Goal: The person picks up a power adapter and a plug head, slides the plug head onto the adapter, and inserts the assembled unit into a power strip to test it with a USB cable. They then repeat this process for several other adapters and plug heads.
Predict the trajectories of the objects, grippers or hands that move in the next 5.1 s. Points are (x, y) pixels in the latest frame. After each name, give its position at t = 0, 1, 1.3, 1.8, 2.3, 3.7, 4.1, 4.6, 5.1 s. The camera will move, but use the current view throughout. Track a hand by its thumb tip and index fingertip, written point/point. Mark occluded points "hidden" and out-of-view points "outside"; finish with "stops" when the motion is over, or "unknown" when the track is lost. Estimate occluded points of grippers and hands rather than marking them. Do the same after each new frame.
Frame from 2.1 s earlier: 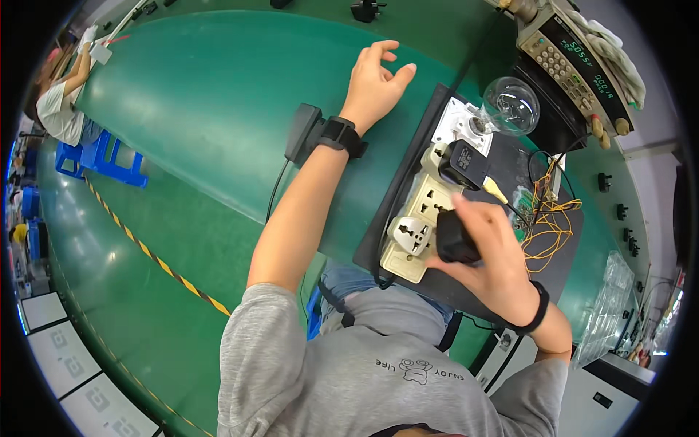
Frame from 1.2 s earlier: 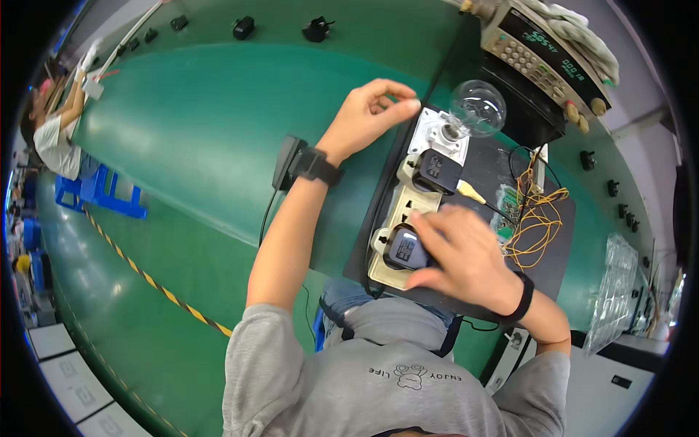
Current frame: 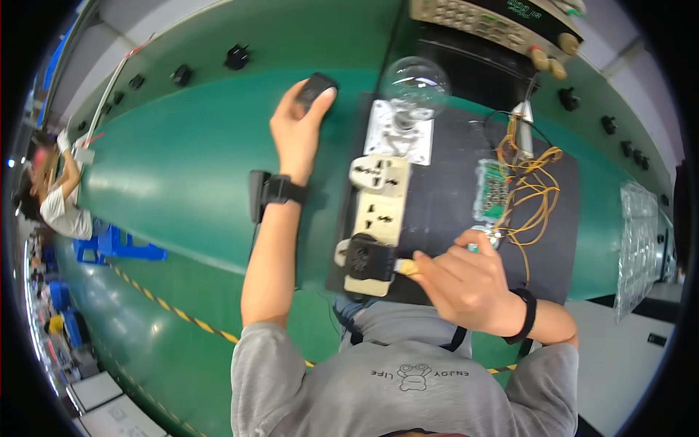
black power adapter: (317, 91) (207, 61) stops
black power adapter: (370, 260) (370, 260) (370, 260) (370, 260) (370, 260) (376, 262) (332, 291) (320, 52) (254, 45)
black power adapter: (568, 99) (573, 103) (573, 122) (371, 169) (367, 173) (387, 177) stops
black power adapter: (608, 125) (608, 125) (608, 125) (608, 125) (608, 125) (608, 125) (574, 97) (578, 114) (390, 260)
black USB cable with yellow plug: (407, 267) (430, 187) stops
left hand: (330, 93)/(312, 85) (325, 62)/(310, 47) (328, 77)/(315, 65) (358, 103)/(350, 88) (353, 97)/(349, 86) (364, 287)/(358, 240) (320, 305)/(291, 256) (319, 63)/(290, 48) (317, 94)/(301, 82)
right hand: (418, 274)/(418, 256) (569, 105)/(580, 97) (573, 141)/(603, 102) (408, 197)/(390, 152) (395, 197)/(377, 153) (551, 130)/(565, 117) (559, 100)/(580, 94) (570, 122)/(577, 109) (428, 275)/(417, 219)

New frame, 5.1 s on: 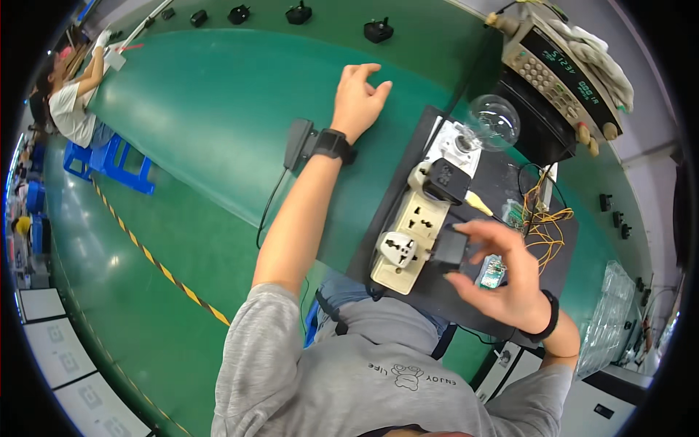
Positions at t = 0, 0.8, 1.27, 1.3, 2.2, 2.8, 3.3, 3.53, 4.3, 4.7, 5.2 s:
black power adapter: (447, 181) (447, 181) (450, 180) (451, 181) (472, 179) (483, 172) (403, 65) (413, 44) (376, 23) stops
black power adapter: (449, 249) (413, 252) stops
black power adapter: (605, 202) (605, 202) (605, 202) (605, 202) (605, 202) (605, 202) (582, 175) (588, 175) (457, 172) (441, 174) (447, 177)
black USB cable with yellow plug: (477, 202) (477, 202) (473, 205) (474, 207) (436, 276) (446, 267) stops
left hand: (387, 86)/(377, 69) (414, 82)/(404, 76) (427, 203)/(445, 169) (428, 204)/(446, 168) (425, 200)/(449, 168) (409, 196)/(436, 159) (376, 73)/(357, 58) (390, 55)/(373, 38) (389, 76)/(373, 56) (386, 71)/(368, 57) (412, 77)/(410, 90)
right hand: (454, 278)/(470, 224) (417, 283)/(410, 240) (474, 222)/(482, 204) (476, 222)/(484, 206) (441, 287)/(448, 266) (454, 280)/(476, 247) (576, 178)/(593, 175) (583, 180)/(593, 172) (461, 195)/(462, 154) (444, 193)/(442, 166) (451, 283)/(454, 263)

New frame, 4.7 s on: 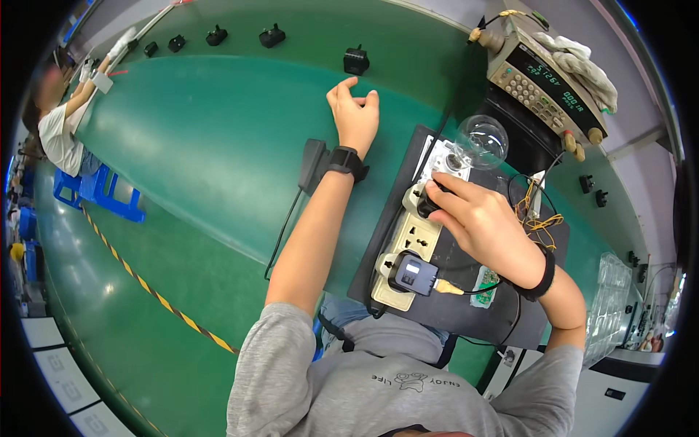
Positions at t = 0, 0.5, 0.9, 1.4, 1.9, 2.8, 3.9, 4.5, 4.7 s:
black power adapter: (414, 274) (414, 274) (414, 274) (414, 274) (405, 278) (386, 65) (387, 42) stops
black power adapter: (587, 184) (587, 184) (587, 184) (587, 184) (587, 184) (571, 203) (406, 271) (414, 275) (414, 275)
black USB cable with yellow plug: (447, 287) (445, 285) (465, 217) (466, 219) (470, 220) (470, 220) (470, 220) (467, 225) (450, 286)
left hand: (372, 94)/(354, 80) (401, 101)/(398, 115) (396, 103)/(393, 112) (402, 222)/(397, 200) (373, 296)/(393, 259) (381, 76)/(345, 52) (398, 120)/(389, 106) (426, 227)/(446, 191) (431, 223)/(454, 175)
right hand: (438, 217)/(435, 190) (451, 300)/(453, 281) (471, 229)/(468, 212) (472, 233)/(466, 214) (502, 219)/(510, 199) (570, 215)/(576, 192) (413, 297)/(414, 245) (476, 242)/(479, 234) (460, 293)/(467, 285)

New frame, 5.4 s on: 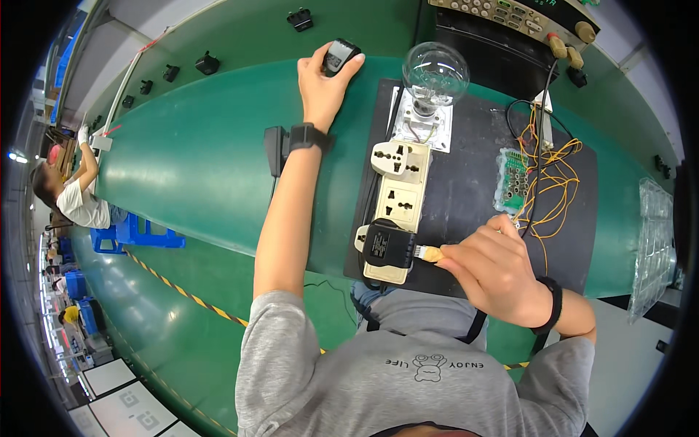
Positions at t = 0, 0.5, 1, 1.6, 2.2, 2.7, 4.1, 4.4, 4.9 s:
black power adapter: (340, 57) (341, 42) (338, 34) (239, 52) stops
black power adapter: (389, 246) (389, 246) (389, 246) (389, 246) (389, 246) (389, 246) (382, 245) (377, 252) (317, 42)
black power adapter: (577, 75) (577, 75) (562, 71) (542, 130) (396, 156) (405, 156) stops
black USB cable with yellow plug: (431, 255) (432, 253) (432, 253) (432, 253) (432, 253) (432, 253) (446, 168) stops
left hand: (362, 60)/(335, 47) (354, 46)/(331, 41) (346, 39)/(310, 34) (339, 56)/(314, 53) (363, 85)/(346, 79) (371, 88)/(356, 84) (367, 271)/(375, 226) (362, 274)/(368, 229) (329, 55)/(310, 41)
right hand: (446, 264)/(451, 254) (565, 133)/(573, 126) (555, 75)/(569, 71) (549, 153)/(552, 94) (414, 176)/(392, 141) (437, 271)/(431, 243) (548, 167)/(553, 159) (554, 170)/(554, 166) (546, 178)/(552, 171)

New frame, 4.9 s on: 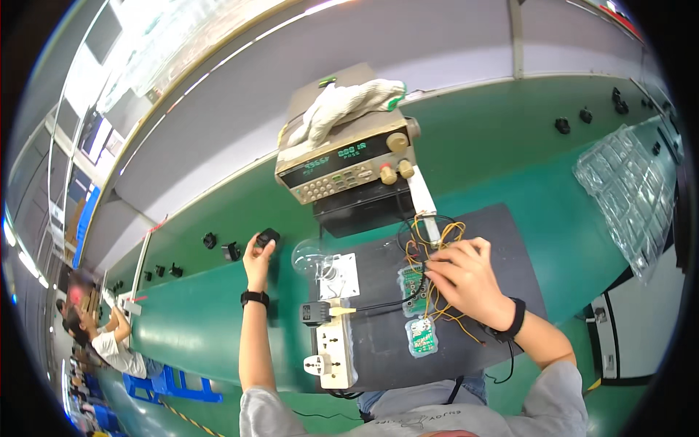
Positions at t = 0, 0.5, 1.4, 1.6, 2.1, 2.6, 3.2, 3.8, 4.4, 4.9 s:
black power adapter: (266, 238) (256, 224) stops
black power adapter: (316, 314) (314, 313) (263, 237) (279, 208) stops
black USB cable with yellow plug: (341, 311) (357, 312) (365, 334) stops
left hand: (278, 245)/(264, 235) (318, 328)/(310, 291) (287, 231)/(272, 221) (294, 221)/(269, 214) (283, 257)/(282, 251) (285, 268)/(284, 266) (289, 270)/(288, 268) (289, 272)/(288, 267) (285, 274)/(283, 269) (283, 275)/(282, 271)
right hand: (432, 275)/(434, 268) (398, 317)/(399, 312) (416, 314)/(411, 301) (416, 313)/(412, 302) (401, 310)/(401, 301) (489, 198)/(493, 199) (504, 212)/(506, 215) (517, 201)/(509, 203) (531, 209)/(515, 218) (491, 237)/(490, 232)

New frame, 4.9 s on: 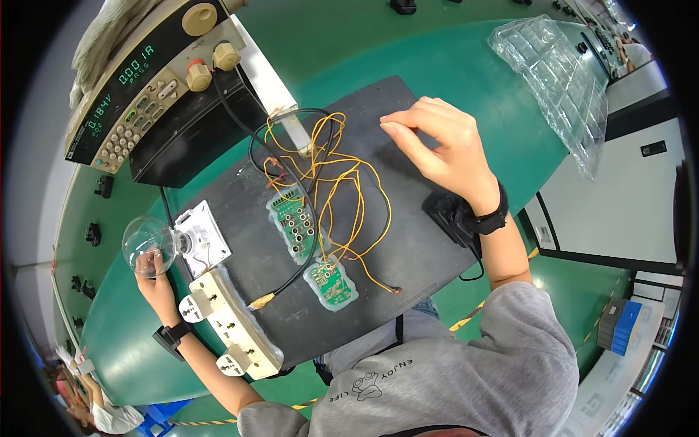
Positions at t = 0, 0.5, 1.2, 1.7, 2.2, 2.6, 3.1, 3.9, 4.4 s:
black power adapter: (403, 5) (403, 5) (403, 5) (403, 5) outside (397, 1) (360, 150) (341, 159) (341, 159)
black power adapter: outside outside outside outside outside outside (379, 134) (368, 80) (189, 329)
left hand: (156, 255)/(154, 249) (156, 255)/(153, 248) (156, 251)/(154, 245) (159, 250)/(157, 244) (160, 253)/(159, 255) (160, 256)/(159, 256) (163, 245)/(163, 247) (173, 241)/(173, 239) (181, 239)/(180, 238)
right hand: (392, 127)/(389, 121) (381, 142)/(383, 133) (381, 156)/(379, 142) (378, 120)/(376, 99) (360, 11)/outside (395, 13)/outside (385, 162)/(365, 111) (387, 84)/(377, 44) (246, 296)/(191, 263)

